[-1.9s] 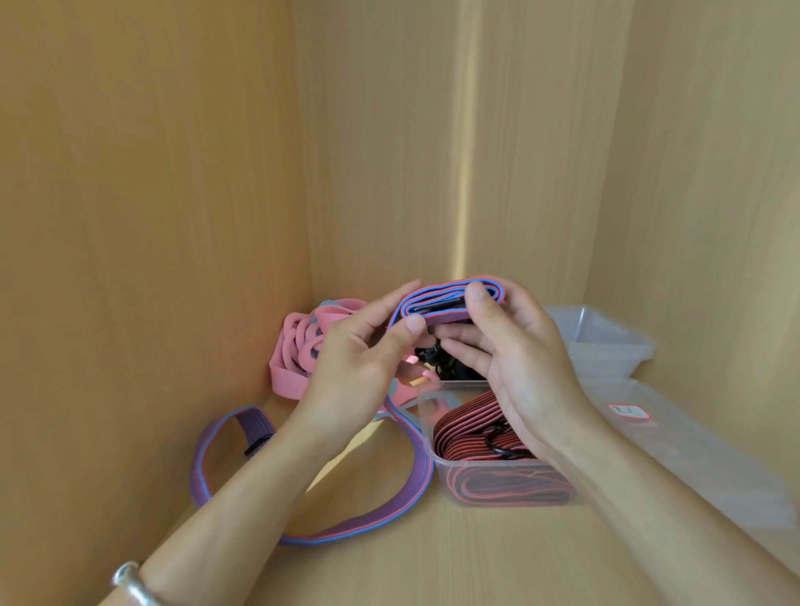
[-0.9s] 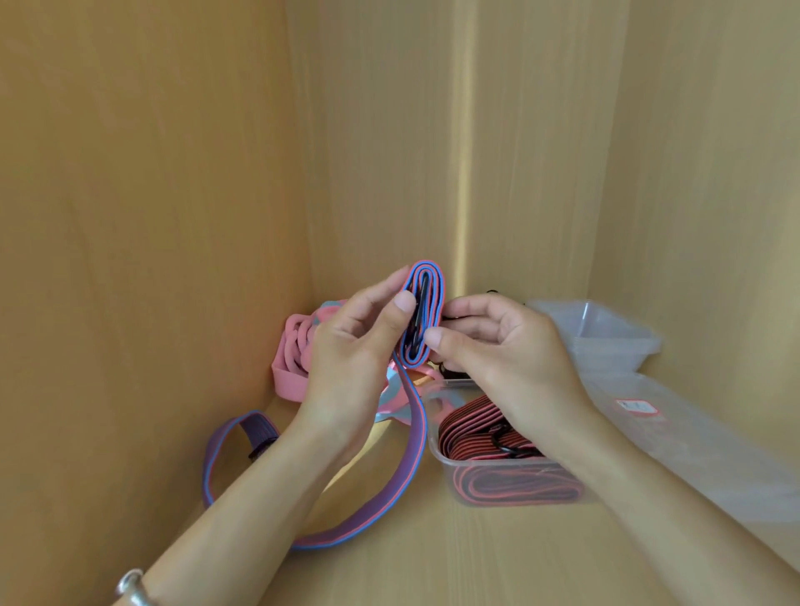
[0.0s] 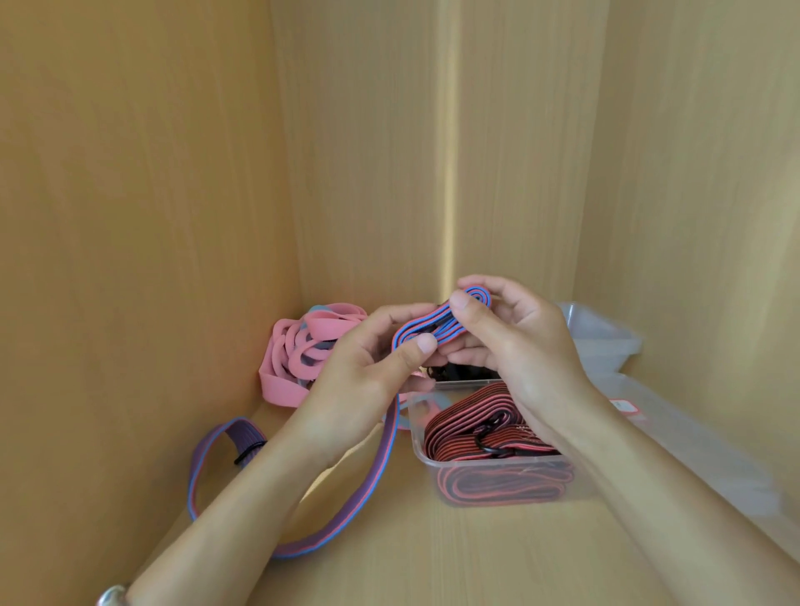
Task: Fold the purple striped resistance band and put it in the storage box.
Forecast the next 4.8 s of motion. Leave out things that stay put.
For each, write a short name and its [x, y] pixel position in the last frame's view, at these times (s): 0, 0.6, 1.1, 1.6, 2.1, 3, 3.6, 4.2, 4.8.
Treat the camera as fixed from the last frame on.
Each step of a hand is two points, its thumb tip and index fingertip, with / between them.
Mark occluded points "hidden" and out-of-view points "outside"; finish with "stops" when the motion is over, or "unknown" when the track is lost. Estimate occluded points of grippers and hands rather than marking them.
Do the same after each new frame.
purple striped resistance band: [440, 320] [426, 309] [394, 310] [421, 276] [428, 299] [403, 298] [386, 301] [383, 308] [413, 282]
left hand: [432, 344]/[441, 312] [407, 317]/[398, 293] [380, 293]/[381, 253] [426, 308]/[429, 271] [421, 315]/[423, 279] [370, 299]/[377, 268] [341, 283]/[361, 269] [342, 287]/[364, 287] [403, 312]/[410, 275]
right hand: [450, 295]/[451, 283] [450, 293]/[455, 286] [400, 338]/[418, 323] [425, 306]/[439, 296] [429, 306]/[445, 299] [442, 295]/[443, 278] [415, 322]/[430, 304] [394, 350]/[415, 316] [404, 339]/[436, 305]

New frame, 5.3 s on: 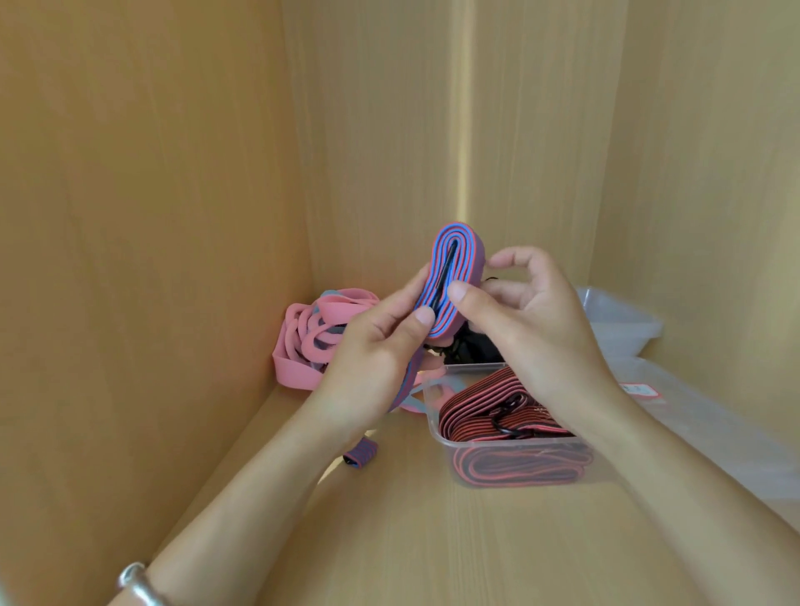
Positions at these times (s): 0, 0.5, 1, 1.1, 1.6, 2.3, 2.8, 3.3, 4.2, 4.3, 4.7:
purple striped resistance band: [450, 277] [460, 285] [468, 301] [477, 288] [463, 269] [408, 293] [435, 256] [471, 253] [469, 282] [469, 283] [482, 259]
left hand: [427, 312]/[440, 258] [441, 321]/[460, 271] [434, 317]/[452, 286] [440, 324]/[460, 304] [431, 292]/[450, 296] [378, 265]/[411, 253] [410, 283]/[438, 242] [446, 303]/[462, 271] [435, 303]/[451, 272] [436, 305]/[452, 271] [434, 309]/[440, 266]
right hand: [445, 287]/[471, 260] [453, 296]/[469, 242] [479, 262]/[475, 254] [495, 248]/[491, 246] [485, 252]/[493, 233] [412, 318]/[422, 289] [430, 287]/[456, 266] [445, 281]/[482, 266] [472, 267]/[483, 227] [473, 266]/[488, 226] [488, 247]/[522, 220]

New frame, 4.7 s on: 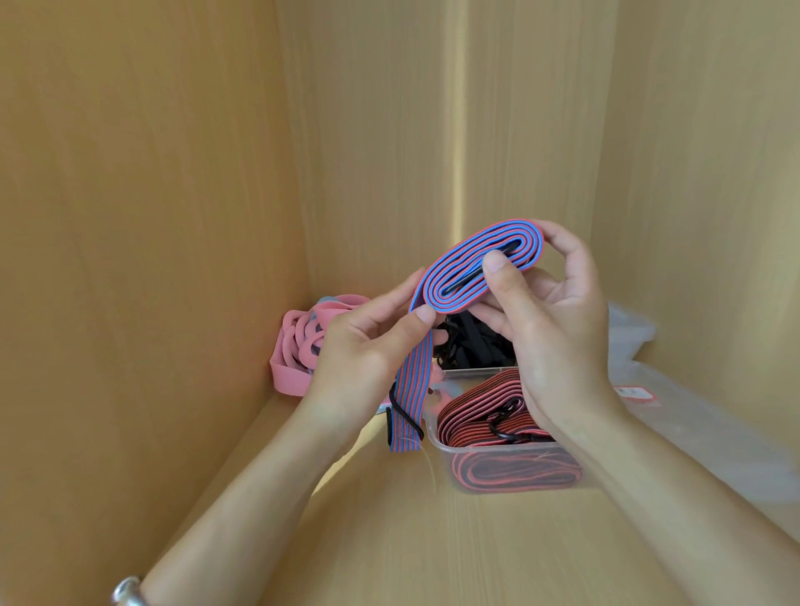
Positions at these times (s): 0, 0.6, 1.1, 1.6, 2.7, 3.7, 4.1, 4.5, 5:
purple striped resistance band: [478, 266] [413, 293] [411, 291] [393, 309] [455, 294] [496, 347] [491, 358] stops
left hand: [431, 315]/[437, 272] [370, 297]/[378, 268] [389, 305]/[406, 274] [390, 294]/[373, 256] [440, 321]/[446, 254] [460, 350]/[482, 333] [465, 365]/[483, 343] [460, 361]/[480, 340] [453, 355]/[471, 339]
right hand: [484, 254]/[516, 227] [437, 296]/[464, 285] [417, 315]/[462, 296] [389, 355]/[420, 342] [464, 296]/[487, 260] [508, 328]/[512, 311] [512, 353]/[513, 331] [509, 365]/[515, 342] [511, 372]/[516, 347]

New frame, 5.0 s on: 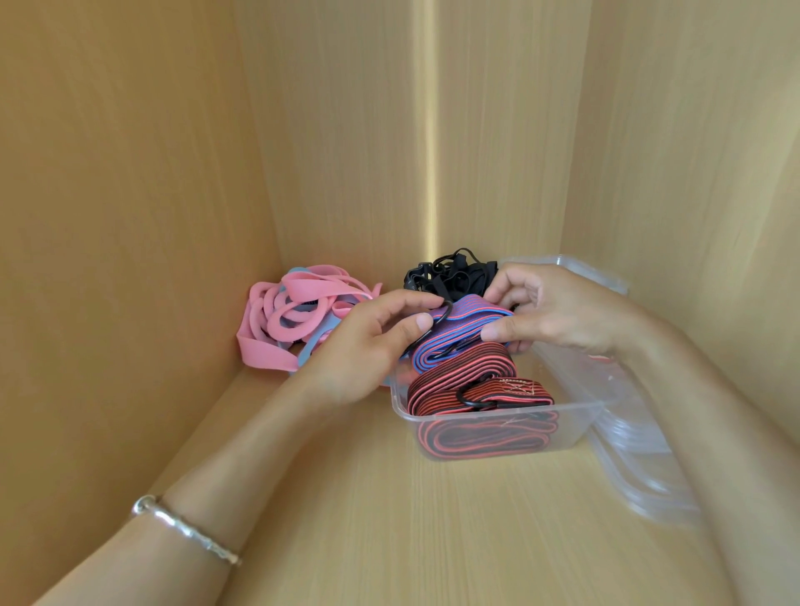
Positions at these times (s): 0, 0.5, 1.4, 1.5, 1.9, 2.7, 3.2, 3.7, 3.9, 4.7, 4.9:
purple striped resistance band: [456, 329] [452, 334] [444, 339] [437, 338] [437, 345] [427, 356] [427, 352] [429, 351] [430, 351] [445, 351] [442, 354]
left hand: [422, 322]/[440, 306] [423, 322]/[441, 304] [449, 337]/[450, 327] [455, 346]/[447, 326] [435, 359]/[446, 328] [405, 351]/[435, 344] [426, 345]/[439, 332] [404, 337]/[434, 327] [417, 348]/[435, 321] [423, 383]/[420, 343] [427, 368]/[421, 350]
right hand: [479, 337]/[485, 312] [472, 343]/[462, 324] [469, 336]/[460, 331] [469, 338]/[468, 330] [470, 346]/[474, 354] [456, 340]/[451, 343] [459, 340]/[455, 345] [460, 339]/[458, 344] [458, 337]/[457, 344] [462, 325]/[457, 339] [458, 326]/[456, 339]

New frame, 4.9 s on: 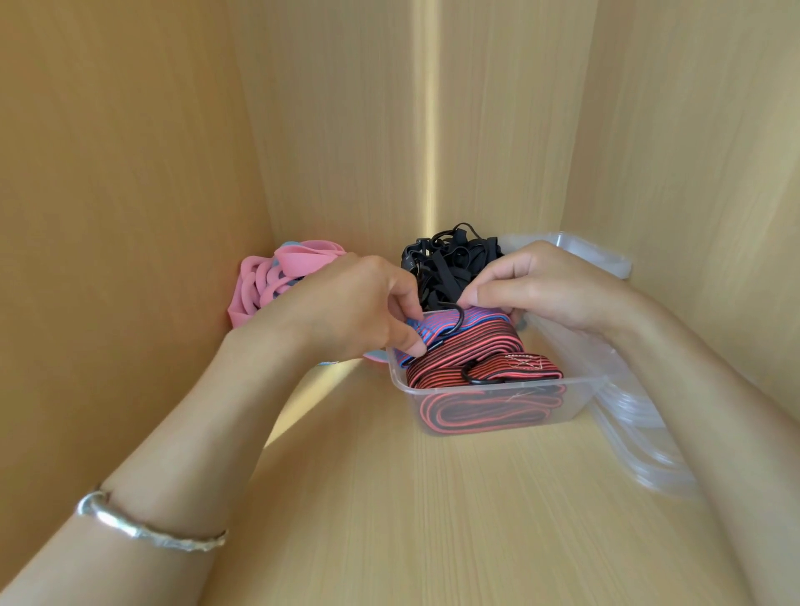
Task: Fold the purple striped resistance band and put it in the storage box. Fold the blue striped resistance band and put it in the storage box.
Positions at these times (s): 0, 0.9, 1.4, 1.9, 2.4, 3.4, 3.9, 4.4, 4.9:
purple striped resistance band: [445, 329] [392, 349] stops
bunch of pink and light blue rubber bands: [284, 275] [284, 275] [284, 275] [284, 275] [284, 275] [317, 285] [325, 279] [315, 229] [341, 260]
clear plastic storage box with red striped band: [496, 376] [496, 376] [496, 376] [496, 376] [462, 394] [452, 395] stops
left hand: [430, 342]/[424, 324] [424, 308]/[425, 305] [327, 284]/[355, 272] [425, 287]/[426, 310] [407, 354]/[418, 328] [349, 315]/[319, 294] [319, 264]/[316, 260] [312, 208]/[321, 194] [311, 232]/[318, 252]
right hand: [462, 301]/[459, 314] [463, 290]/[479, 308] [461, 290]/[457, 304] [452, 288]/[469, 314] [481, 271]/[467, 288] [486, 246]/[471, 260] [472, 258]/[459, 271] [486, 254]/[474, 269] [481, 261]/[468, 273]

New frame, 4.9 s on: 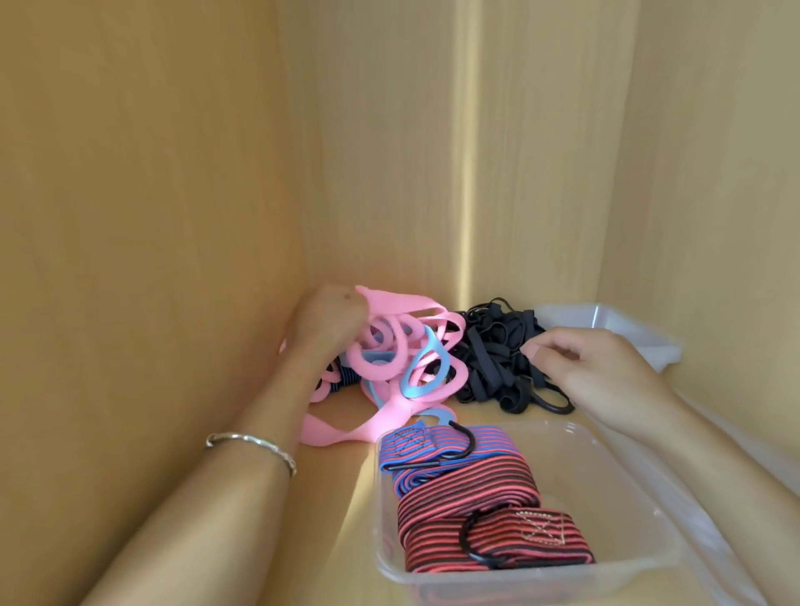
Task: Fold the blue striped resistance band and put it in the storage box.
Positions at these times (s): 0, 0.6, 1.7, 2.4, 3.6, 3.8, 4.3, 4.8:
blue striped resistance band: [345, 375] [350, 376] [385, 256] [383, 178] [462, 415] [481, 366] [494, 344] [511, 355]
left hand: [352, 305]/[359, 326] [374, 346]/[366, 354] [406, 187]/[445, 163] [358, 212]/[385, 211] [382, 377]/[411, 343] [466, 399]/[450, 343] [465, 357]/[479, 355] [475, 364]/[465, 318]
right hand: [528, 346]/[515, 357] [515, 355]/[506, 371] [370, 258]/[374, 252] [506, 208]/[463, 220] [517, 332]/[525, 330] [472, 337]/[466, 326] [495, 314]/[488, 319] [501, 307]/[483, 345]

